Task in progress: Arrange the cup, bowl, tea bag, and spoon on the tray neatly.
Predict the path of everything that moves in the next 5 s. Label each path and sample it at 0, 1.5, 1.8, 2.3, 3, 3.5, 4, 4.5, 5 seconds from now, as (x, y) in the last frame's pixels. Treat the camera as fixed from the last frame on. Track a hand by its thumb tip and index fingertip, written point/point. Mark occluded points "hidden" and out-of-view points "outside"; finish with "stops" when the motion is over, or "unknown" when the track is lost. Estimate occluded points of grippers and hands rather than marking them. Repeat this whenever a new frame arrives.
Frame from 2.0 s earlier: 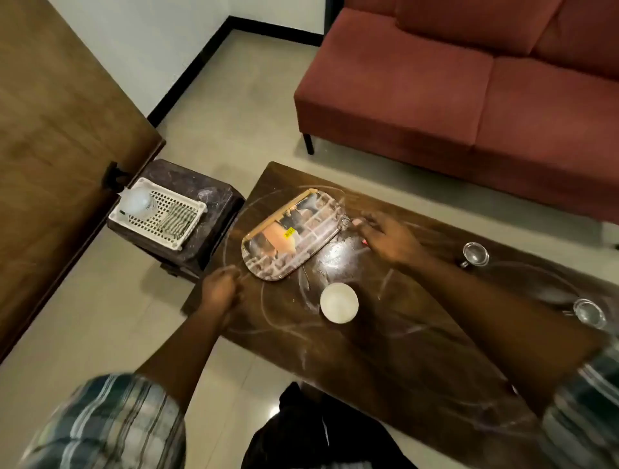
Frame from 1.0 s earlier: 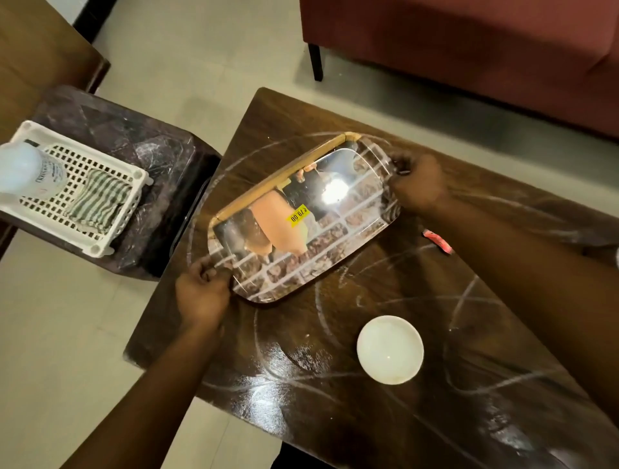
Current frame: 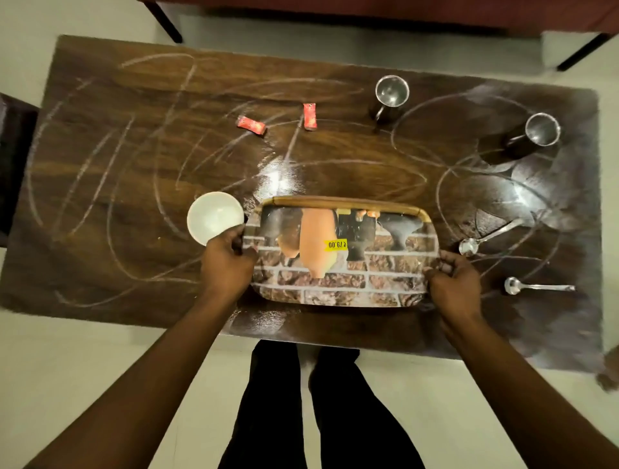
brick-patterned serving tray: (340, 252) (352, 261) stops
small steel cup: (540, 132) (540, 132) (535, 131) (422, 158) (301, 227) stops
small steel cup: (391, 94) (391, 94) (391, 94) (391, 94) (391, 94) (391, 94) (391, 93) (380, 107) (345, 228)
left hand: (251, 248)/(253, 226) (493, 136)/(489, 118) (526, 132)/(517, 118) (405, 167)/(402, 155) (291, 241)/(288, 233) (307, 178)/(297, 165) (384, 97)/(373, 84) (362, 126)/(354, 119) (344, 245)/(335, 233)
right hand: (427, 277)/(429, 259) (555, 140)/(553, 142) (552, 134)/(541, 130) (432, 160)/(424, 152) (313, 216)/(308, 209) (369, 155)/(370, 149) (401, 95)/(394, 89) (394, 115)/(390, 101) (360, 223)/(353, 213)

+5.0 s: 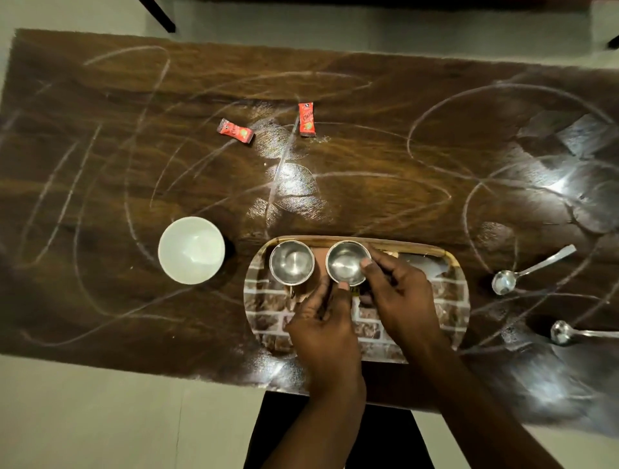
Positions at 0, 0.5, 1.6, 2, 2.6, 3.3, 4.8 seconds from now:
white bowl: (192, 250) (192, 250) (192, 250) (192, 254) (308, 346) (312, 327) (309, 328)
left hand: (346, 285)/(336, 269) (342, 288)/(330, 276) (159, 283)/(139, 269) (164, 264)/(163, 250) (276, 338)/(275, 321) (282, 320)/(279, 304) (299, 131)/(304, 112)
right hand: (366, 258)/(358, 243) (363, 263)/(358, 246) (214, 224)/(223, 191) (207, 254)/(211, 223) (342, 356)/(339, 339) (342, 340)/(344, 316) (311, 106)/(312, 97)

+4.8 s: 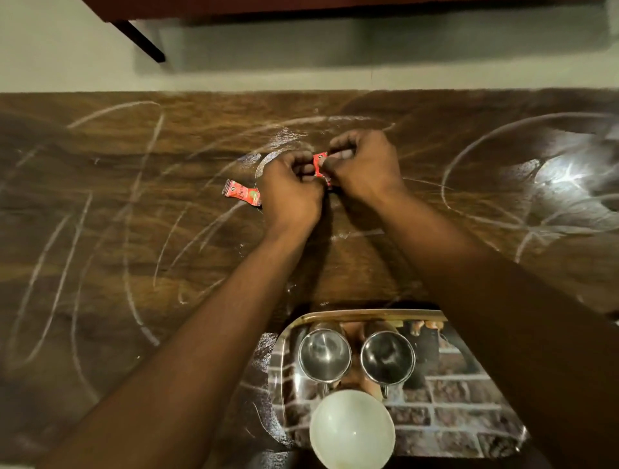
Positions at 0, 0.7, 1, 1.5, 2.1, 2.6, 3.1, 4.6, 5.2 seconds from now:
small red packet: (322, 168) (461, 319) (439, 354) (439, 348) stops
small red packet: (243, 193) (243, 193) (243, 193) (243, 193) (243, 193) (240, 194) (312, 197) (470, 347) (471, 345)
left hand: (315, 188)/(319, 167) (466, 384)/(470, 351) (471, 424)/(453, 375) (465, 410)/(453, 363) (299, 303)/(299, 287) (232, 206)/(228, 200) (319, 227)/(307, 189) (462, 373)/(467, 383) (598, 316)/(618, 317)
right hand: (327, 160)/(327, 150) (471, 325)/(470, 312) (443, 350)/(447, 346) (445, 342)/(457, 342) (369, 250)/(367, 243) (251, 185)/(243, 177) (325, 204)/(331, 189) (487, 352)/(490, 345) (570, 356)/(579, 380)

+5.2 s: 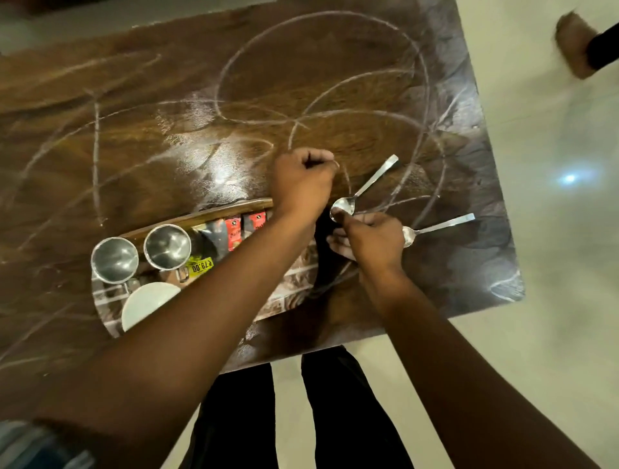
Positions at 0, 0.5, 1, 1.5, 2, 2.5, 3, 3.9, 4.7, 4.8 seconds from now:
steel spoon: (362, 191) (340, 180) (264, 263) (252, 263) (254, 263) (260, 263) stops
steel spoon: (435, 227) (435, 227) (435, 227) (435, 227) (435, 227) (422, 230) (421, 229) (287, 279) (271, 287) (270, 287)
left hand: (331, 170)/(334, 163) (331, 175)/(340, 173) (254, 271)/(259, 269) (243, 270)/(249, 269) (248, 271)/(254, 272) (389, 260)/(382, 254) (403, 237)/(416, 238) (263, 290)/(264, 284) (245, 293)/(245, 291) (246, 293)/(245, 292)
right hand: (335, 213)/(342, 228) (343, 214)/(347, 209) (304, 246)/(297, 241) (288, 245)/(278, 240) (293, 248)/(286, 240) (451, 233)/(438, 221) (429, 234)/(418, 215) (309, 278)/(313, 276) (302, 278)/(304, 281) (301, 278)/(303, 279)

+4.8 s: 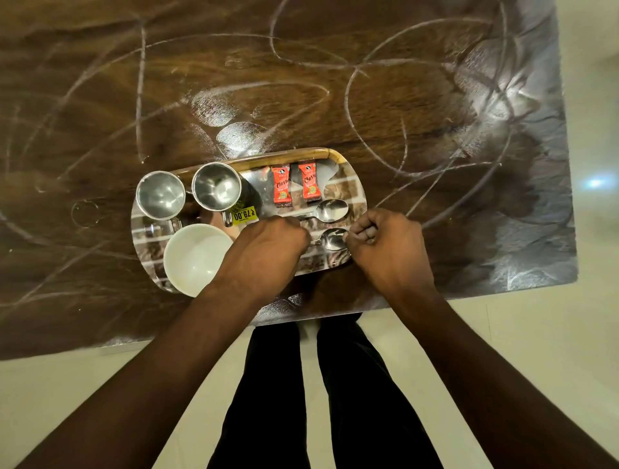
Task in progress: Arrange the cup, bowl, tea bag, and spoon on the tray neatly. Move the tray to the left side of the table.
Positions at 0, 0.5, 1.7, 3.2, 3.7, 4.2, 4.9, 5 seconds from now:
brick-patterned serving tray: (250, 219) (250, 219) (133, 214) outside outside outside outside outside
small steel cup: (161, 195) (161, 195) outside outside outside outside outside outside
small steel cup: (217, 187) (217, 187) (39, 135) outside outside outside outside outside
white bowl: (197, 259) (197, 259) (47, 293) outside outside outside outside outside
small red packet: (281, 185) (281, 185) (200, 135) outside outside outside outside outside
small red packet: (309, 181) (309, 181) (261, 121) outside outside outside outside outside
steel spoon: (309, 215) (309, 215) (252, 186) outside outside outside outside outside
steel spoon: (315, 242) (304, 244) (266, 237) outside outside outside stops
left hand: (290, 246)/(288, 245) (166, 196)/(171, 185) outside outside outside outside outside outside
right hand: (350, 234)/(352, 236) (358, 191)/(366, 173) (334, 125)/(317, 118) outside outside outside outside outside

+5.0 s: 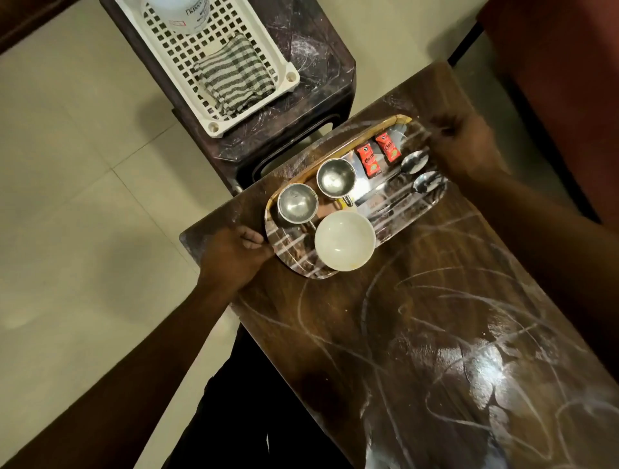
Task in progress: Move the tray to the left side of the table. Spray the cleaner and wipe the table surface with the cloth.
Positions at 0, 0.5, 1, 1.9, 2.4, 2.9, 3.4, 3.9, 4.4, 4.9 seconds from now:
white spray bottle with black nozzle: (180, 10) (180, 10) (180, 10) outside outside outside (125, 97) outside outside outside
checkered cloth: (234, 75) (234, 75) (234, 75) (228, 65) (226, 84) (255, 54) (331, 430) outside outside outside
left hand: (275, 245)/(262, 242) (195, 207)/(193, 202) outside outside outside outside unknown
right hand: (427, 133)/(426, 123) (353, 169)/(343, 144) (136, 91)/(158, 62) (221, 63)/(242, 43) (217, 77)/(236, 70) (231, 12)/(251, 22) outside outside outside outside

